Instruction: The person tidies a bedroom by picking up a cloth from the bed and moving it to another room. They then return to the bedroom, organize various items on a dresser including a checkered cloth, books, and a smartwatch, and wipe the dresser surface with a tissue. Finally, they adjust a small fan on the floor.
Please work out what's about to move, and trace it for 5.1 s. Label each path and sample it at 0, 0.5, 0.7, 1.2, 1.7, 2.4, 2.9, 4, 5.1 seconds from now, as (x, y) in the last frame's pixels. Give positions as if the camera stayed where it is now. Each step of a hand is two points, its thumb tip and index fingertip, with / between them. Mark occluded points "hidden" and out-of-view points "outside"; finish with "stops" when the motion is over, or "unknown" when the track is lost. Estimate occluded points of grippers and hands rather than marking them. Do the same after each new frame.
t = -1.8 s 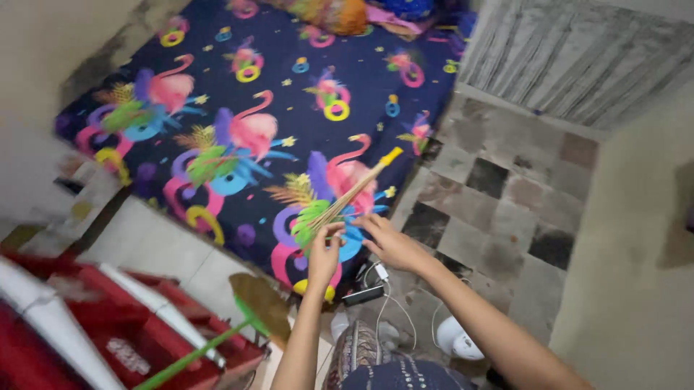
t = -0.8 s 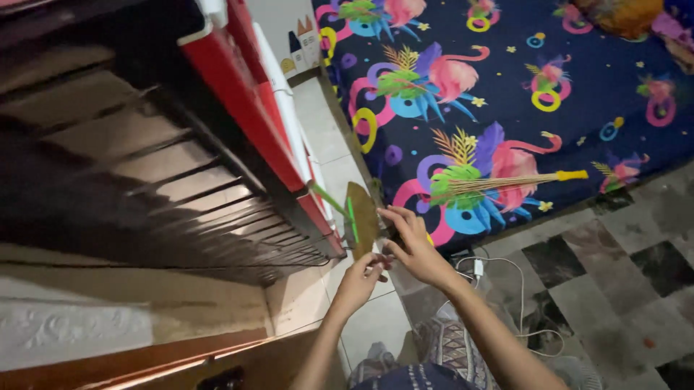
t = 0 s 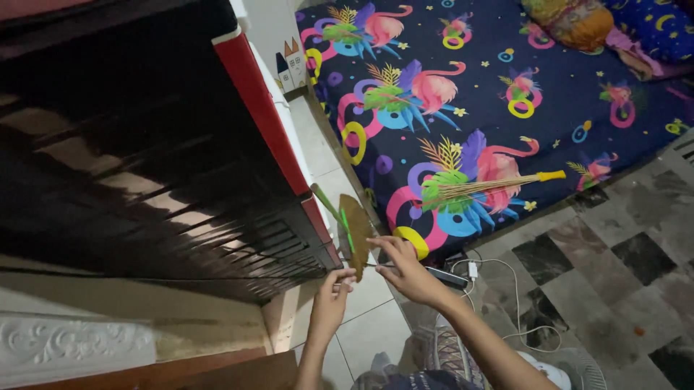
white fan power cord with plug: (516, 292) (516, 292) (516, 292) (516, 292) (516, 292) (516, 292) (516, 292) (516, 292) (541, 309)
brown wooden door: (184, 375) (184, 375) (184, 375) outside outside outside outside hidden hidden
left hand: (348, 284)/(353, 274) (307, 292)/(298, 271) (262, 318)/(230, 302) outside outside (331, 319)/(309, 288) (457, 295)/(454, 273) (500, 313)/(509, 313) (498, 312)/(494, 312)
right hand: (379, 271)/(369, 241) (339, 286)/(327, 260) (284, 323)/(264, 294) outside outside (354, 318)/(340, 310) (500, 330)/(502, 319) (467, 360)/(471, 357) (510, 320)/(516, 320)

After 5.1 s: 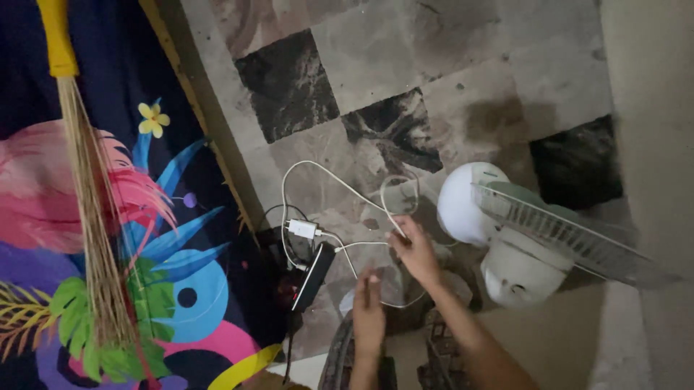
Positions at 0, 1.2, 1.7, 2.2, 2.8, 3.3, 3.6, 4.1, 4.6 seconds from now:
white fan power cord with plug: (380, 208) outside (388, 271) (390, 275) (375, 293) (355, 354) outside hidden outside
black power strip with red light: (314, 276) (314, 276) (314, 276) (332, 284) (332, 289) (341, 289) stops
left hand: (375, 281)/(373, 266) outside/(410, 384) unknown
right hand: (390, 238)/(391, 221) (358, 274)/(356, 273) (339, 282)/(342, 287) (341, 272)/(338, 266) (340, 274)/(338, 262) (406, 257)/(403, 240) outside outside (593, 348)/(615, 306)

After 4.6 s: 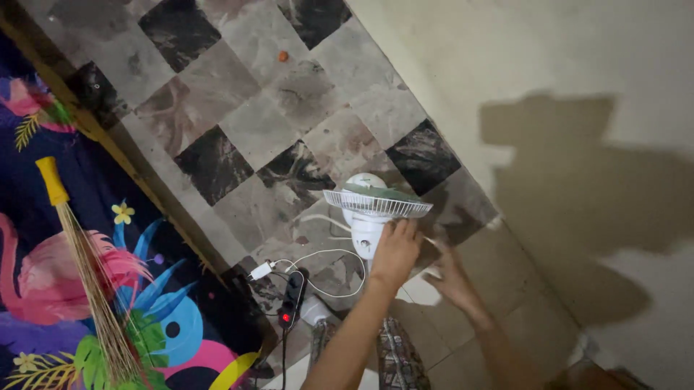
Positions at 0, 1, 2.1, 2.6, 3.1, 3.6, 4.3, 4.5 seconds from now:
white fan power cord with plug: (425, 241) (336, 225) (329, 258) (340, 235) (367, 259) (460, 328) (459, 255) (421, 173)
left hand: (412, 247)/(417, 235) (338, 230)/(341, 224) (313, 250)/(317, 245) (332, 243)/(339, 253) (353, 287)/(359, 272) (399, 319)/(402, 304) (370, 259)/(364, 238) (357, 274)/(348, 258)
right hand: (425, 270)/(436, 239) (401, 223)/(402, 222) (402, 256)/(398, 249) (375, 264)/(371, 254) (379, 238)/(360, 230) (488, 291)/(467, 281) (488, 195)/(495, 182) (453, 228)/(454, 220)

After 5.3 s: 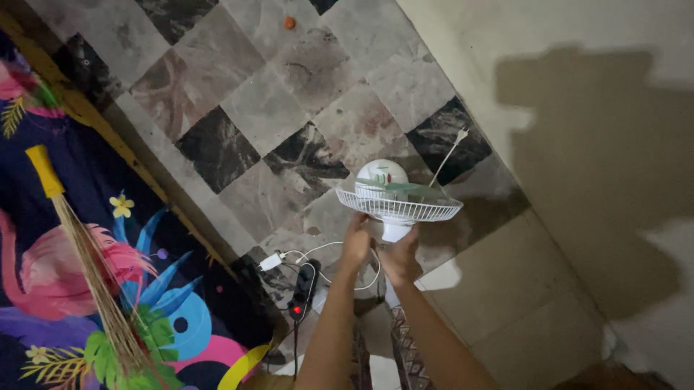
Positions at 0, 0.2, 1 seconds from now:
small white desk fan: (394, 200) (396, 202) (479, 185)
left hand: (370, 229)/(371, 214) (373, 234)/(376, 226) (500, 260)/(498, 250)
right hand: (370, 236)/(414, 221) (375, 232)/(410, 223) (514, 218)/(487, 165)

